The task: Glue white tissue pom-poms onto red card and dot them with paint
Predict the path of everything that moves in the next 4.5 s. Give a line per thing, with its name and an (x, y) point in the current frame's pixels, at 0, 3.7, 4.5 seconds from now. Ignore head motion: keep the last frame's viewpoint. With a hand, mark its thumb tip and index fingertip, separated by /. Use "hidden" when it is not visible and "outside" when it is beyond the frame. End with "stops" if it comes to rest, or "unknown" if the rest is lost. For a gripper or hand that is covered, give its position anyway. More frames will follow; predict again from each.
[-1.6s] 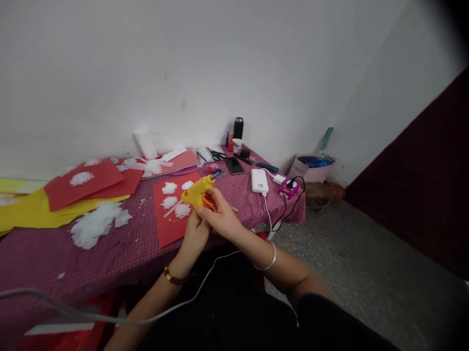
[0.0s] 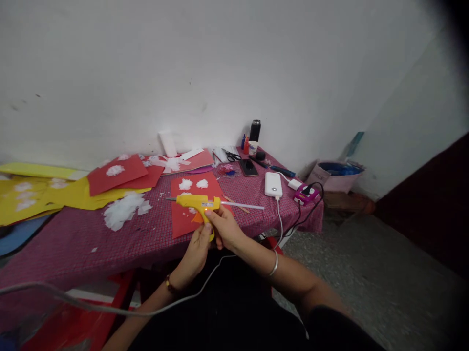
yellow glue gun: (201, 205) (208, 250) (247, 185)
left hand: (210, 222)/(217, 234) (213, 213)/(214, 218) (226, 199)/(225, 194)
right hand: (205, 210)/(206, 213) (206, 240)/(202, 221) (229, 196)/(225, 194)

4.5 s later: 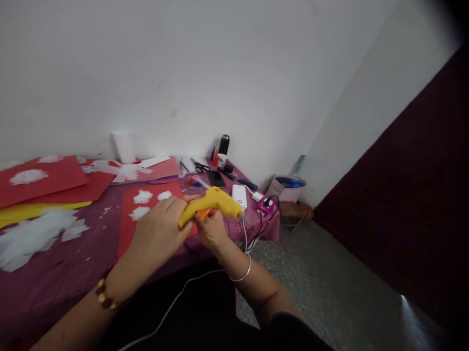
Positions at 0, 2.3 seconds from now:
yellow glue gun: (214, 200) (176, 221)
left hand: (191, 216)/(189, 210) (196, 270)/(202, 280)
right hand: (194, 212)/(190, 209) (168, 248)/(155, 255)

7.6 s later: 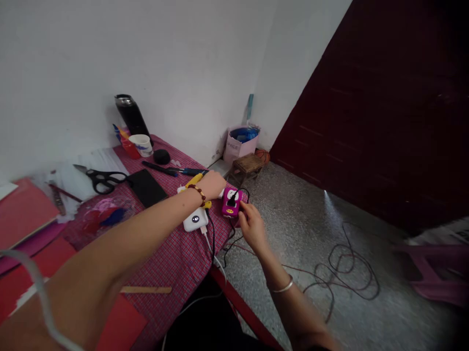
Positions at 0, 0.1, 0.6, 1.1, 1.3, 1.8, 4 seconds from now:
wooden craft stick: (146, 290) (146, 290) (146, 290) (138, 287) (142, 281) (156, 264) (90, 249)
red card with four white pom-poms: (70, 307) (70, 307) (70, 307) (70, 307) (70, 307) (74, 332) outside
left hand: (226, 195)/(225, 187) (223, 196)/(223, 188) (203, 192)/(207, 176) outside outside outside outside
right hand: (241, 213)/(237, 203) (241, 212)/(236, 203) (244, 215)/(240, 205) (136, 309)/(134, 317) (139, 299)/(135, 303) (156, 277)/(154, 280) (81, 253)/(72, 262)

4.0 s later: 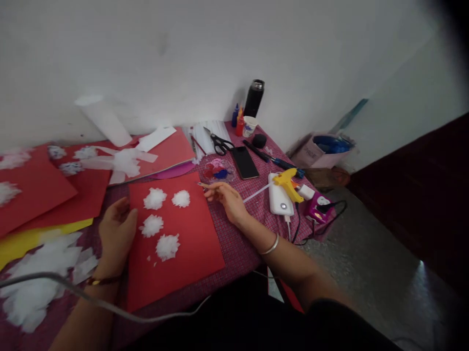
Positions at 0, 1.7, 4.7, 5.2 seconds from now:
wooden craft stick: (211, 186) (215, 187) (223, 169) (220, 170)
right hand: (218, 186)/(210, 189) (220, 166)/(217, 182) (224, 173)/(220, 169) (220, 172)/(216, 168)

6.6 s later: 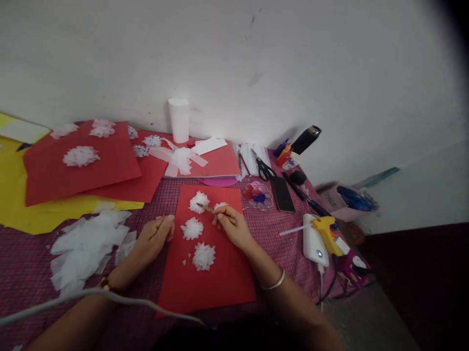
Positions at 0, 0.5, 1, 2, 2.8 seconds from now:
wooden craft stick: (210, 210) (216, 202) (267, 195) (261, 200) (230, 202)
right hand: (218, 215)/(215, 215) (224, 210)/(221, 207) (275, 201)/(270, 201) (269, 202)/(264, 203) (243, 207)/(238, 210)

